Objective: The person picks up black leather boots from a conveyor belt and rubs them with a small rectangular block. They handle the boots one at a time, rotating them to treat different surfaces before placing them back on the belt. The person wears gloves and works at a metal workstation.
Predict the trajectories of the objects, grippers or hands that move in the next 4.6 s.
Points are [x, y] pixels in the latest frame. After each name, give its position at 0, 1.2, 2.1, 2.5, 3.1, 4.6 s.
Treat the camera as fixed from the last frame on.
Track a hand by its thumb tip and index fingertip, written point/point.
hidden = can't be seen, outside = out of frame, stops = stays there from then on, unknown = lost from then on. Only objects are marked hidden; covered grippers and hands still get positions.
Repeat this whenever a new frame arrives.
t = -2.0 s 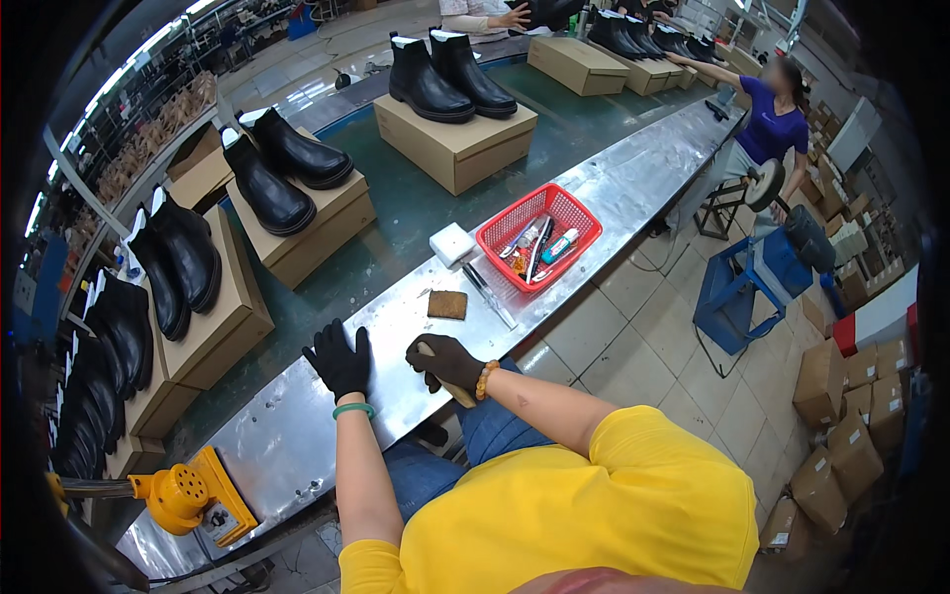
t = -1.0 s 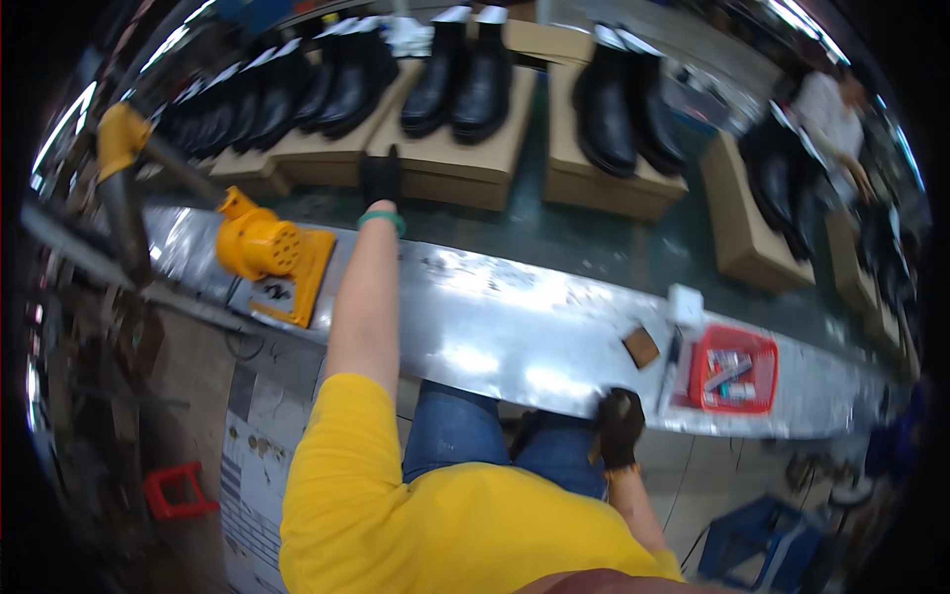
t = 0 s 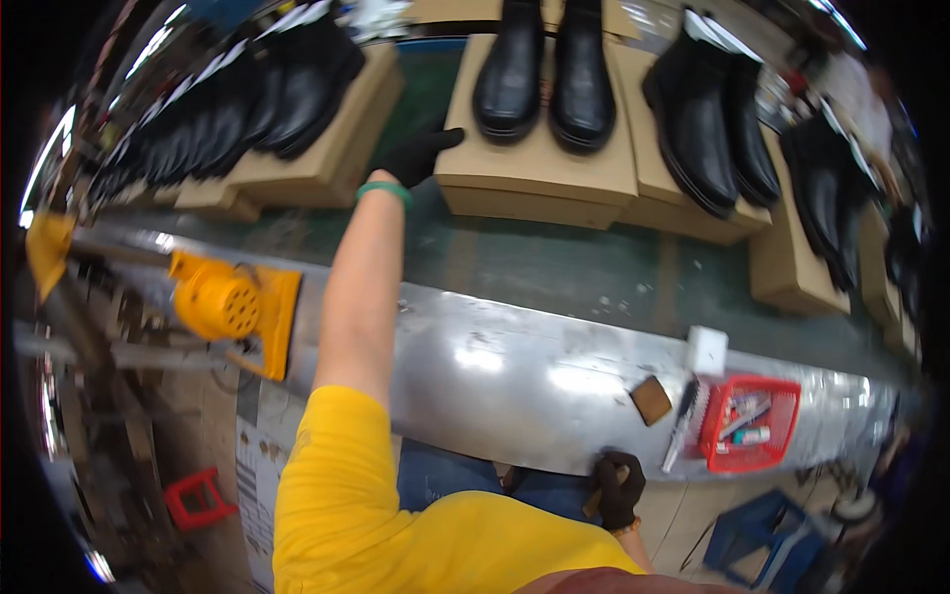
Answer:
tapered wooden stick: [622, 475] [607, 463] [621, 423] [618, 444] [625, 438] [614, 445]
cardboard shoebox with black boots: [537, 137] [773, 217] [784, 254] stops
cardboard shoebox with black boots: [315, 148] [315, 148] [315, 148] [315, 148] [328, 150] [473, 146]
cardboard shoebox with black boots: [686, 166] [835, 249] [838, 285] stops
cardboard shoebox with black boots: [793, 245] [875, 310] [876, 320] stops
left hand: [464, 131]/[468, 114] [721, 230]/[686, 197] [550, 315]/[537, 279] [421, 225]/[404, 207] [351, 166]/[334, 162] [527, 190]/[502, 154]
right hand: [603, 464]/[605, 460] [595, 454]/[597, 447] [596, 415]/[609, 403] [599, 441]/[609, 430] [599, 440]/[608, 425] [591, 444]/[598, 433]

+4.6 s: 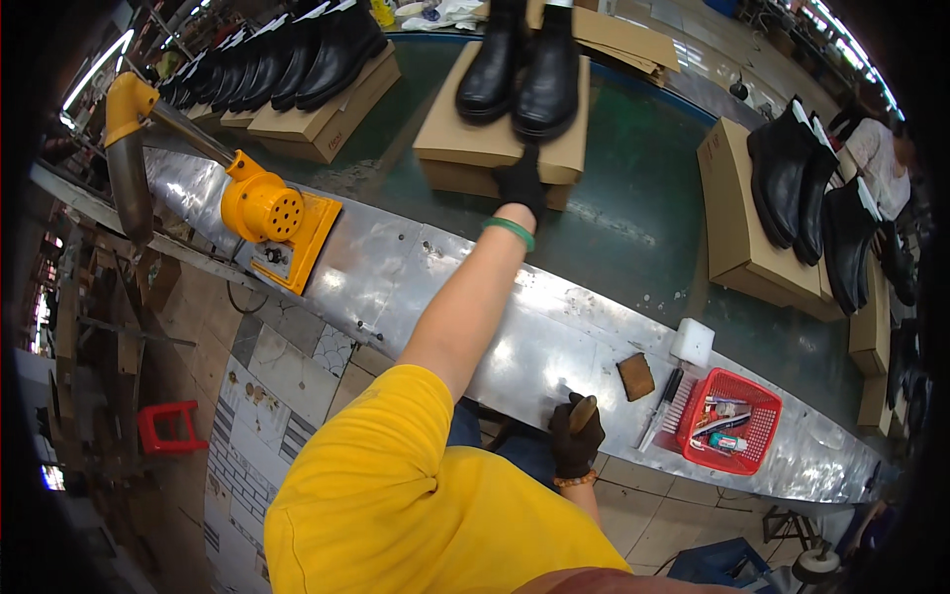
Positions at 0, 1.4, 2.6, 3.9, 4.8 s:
tapered wooden stick: [582, 414] [594, 427] [601, 432] [536, 387] [571, 332]
cardboard shoebox with black boots: [502, 131] [682, 194] stops
cardboard shoebox with black boots: [330, 111] [331, 111] [378, 109] [563, 162] [571, 150]
left hand: [541, 174]/[524, 140] [358, 133]/[341, 117] [437, 93]/[439, 103] [467, 134]/[466, 136] [549, 358]/[551, 303]
right hand: [560, 408]/[568, 400] [573, 409]/[579, 405] [579, 408]/[584, 406] [547, 400]/[557, 381] [675, 403]/[706, 390]

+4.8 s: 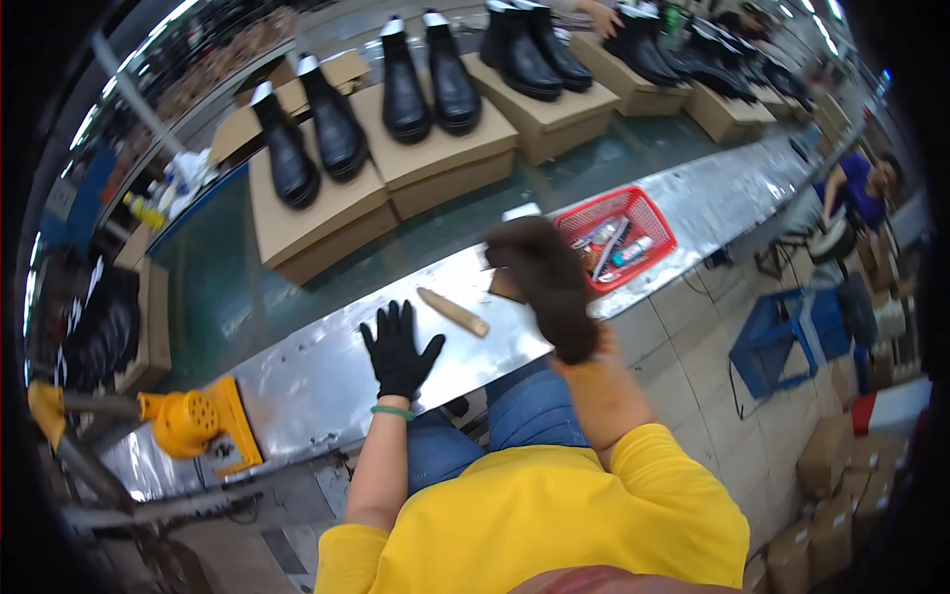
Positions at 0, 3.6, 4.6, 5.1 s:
tapered wooden stick: [453, 312] [453, 312] [433, 299] [431, 332]
left hand: [440, 339]/[404, 305] [416, 340]/[387, 313] [410, 341]/[384, 317] [399, 342]/[391, 322]

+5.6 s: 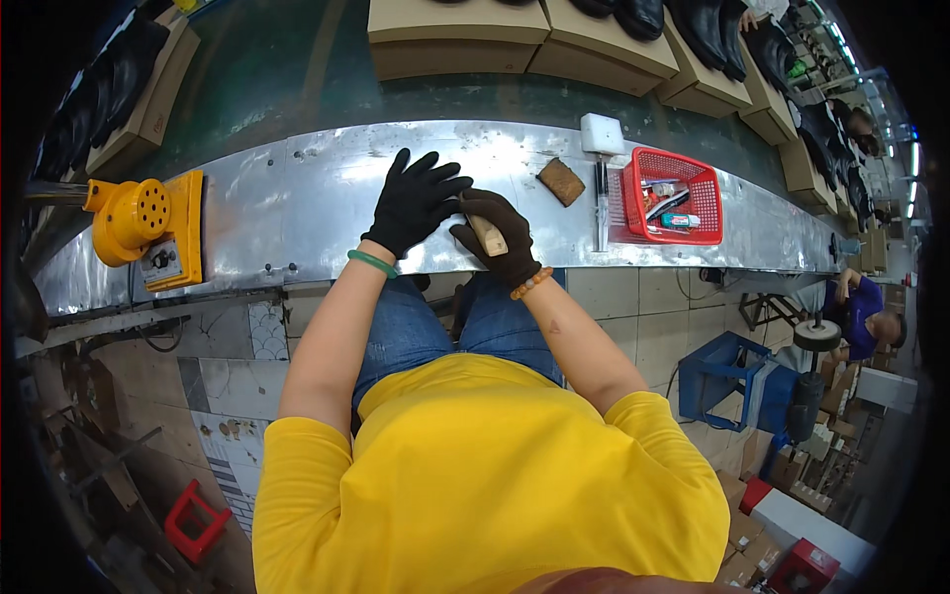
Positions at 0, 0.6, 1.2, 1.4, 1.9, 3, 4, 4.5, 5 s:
tapered wooden stick: [485, 232] [500, 188] [511, 183] [508, 166] [505, 159] [525, 209] [523, 216] [519, 210] [516, 208]
left hand: [457, 203]/[464, 179] [459, 197]/[454, 166] [454, 202]/[448, 172] [454, 201]/[448, 171] [455, 201]/[448, 172] [488, 180]/[492, 158] [493, 159]/[490, 158] [483, 156]/[482, 152] [486, 182]/[503, 159]
right hand: [456, 228]/[468, 200] [477, 184]/[483, 164] [486, 173]/[492, 158] [485, 163]/[489, 146] [482, 156]/[487, 138] [502, 200]/[515, 183] stops

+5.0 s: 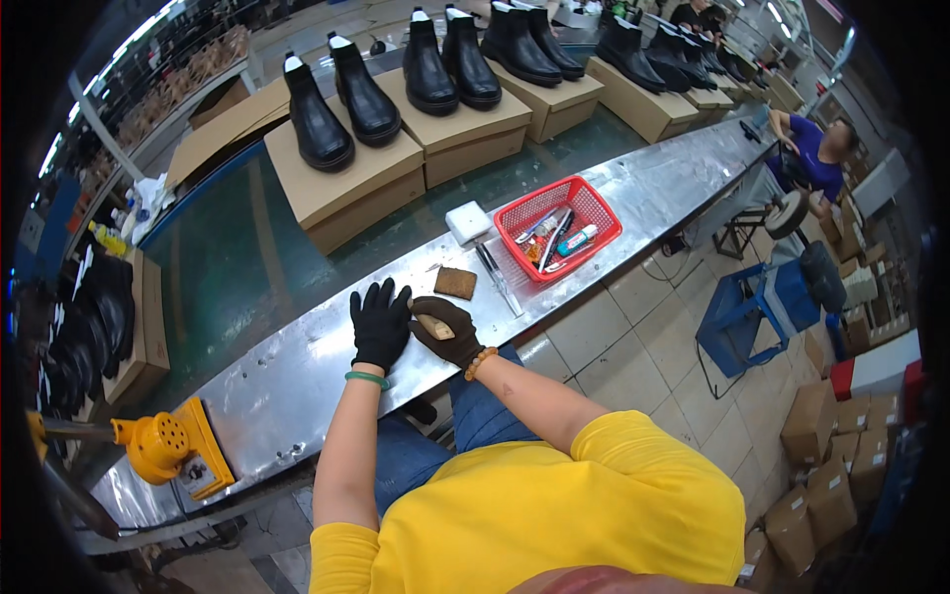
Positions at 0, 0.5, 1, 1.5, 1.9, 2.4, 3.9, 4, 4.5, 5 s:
left hand: [406, 315]/[408, 290] [409, 320]/[418, 293] [398, 304]/[374, 276] [328, 314]/[302, 299] [279, 333]/[255, 328] [260, 354]/[232, 357] [392, 327]/[366, 305] [391, 328]/[366, 306] [388, 318]/[365, 296] [366, 302]/[367, 303]

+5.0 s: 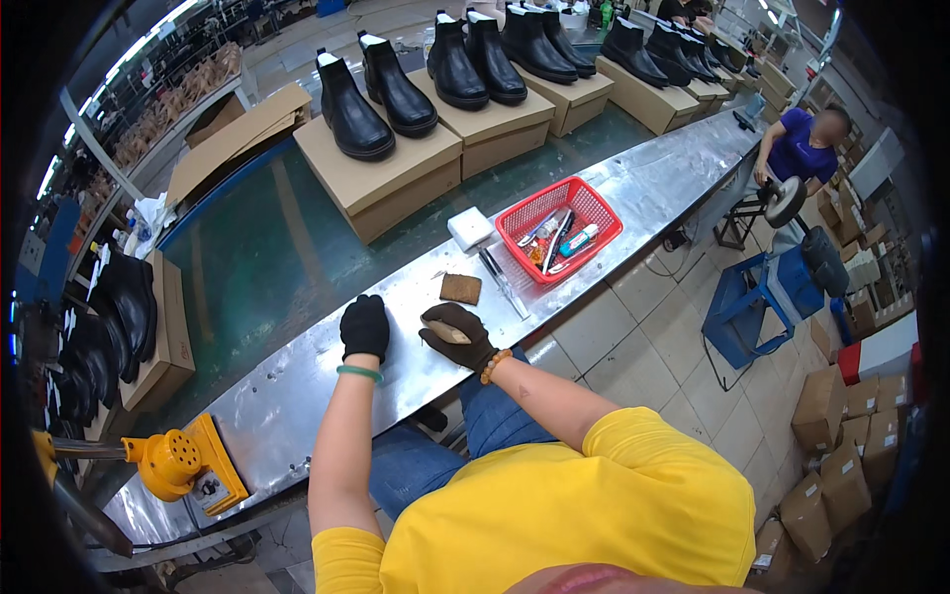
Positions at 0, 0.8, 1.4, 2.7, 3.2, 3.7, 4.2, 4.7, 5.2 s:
tapered wooden stick: [447, 331] [445, 331] [446, 332] [447, 333] [458, 328] [459, 325] [459, 326] [453, 334] [393, 322]
left hand: [375, 310]/[376, 311] [362, 300]/[361, 298] [295, 339]/[296, 339] [313, 345]/[301, 337] [317, 344]/[307, 342] [316, 341]/[307, 340] [307, 344]/[295, 334] [312, 342]/[300, 333] [298, 356]/[285, 349]
right hand: [423, 335]/[427, 317] [421, 335]/[426, 318] [422, 336]/[428, 319] [423, 338]/[427, 319] [432, 331]/[432, 316] [435, 323]/[436, 315] [435, 329]/[433, 314] [441, 322]/[437, 302] [419, 338]/[414, 309]

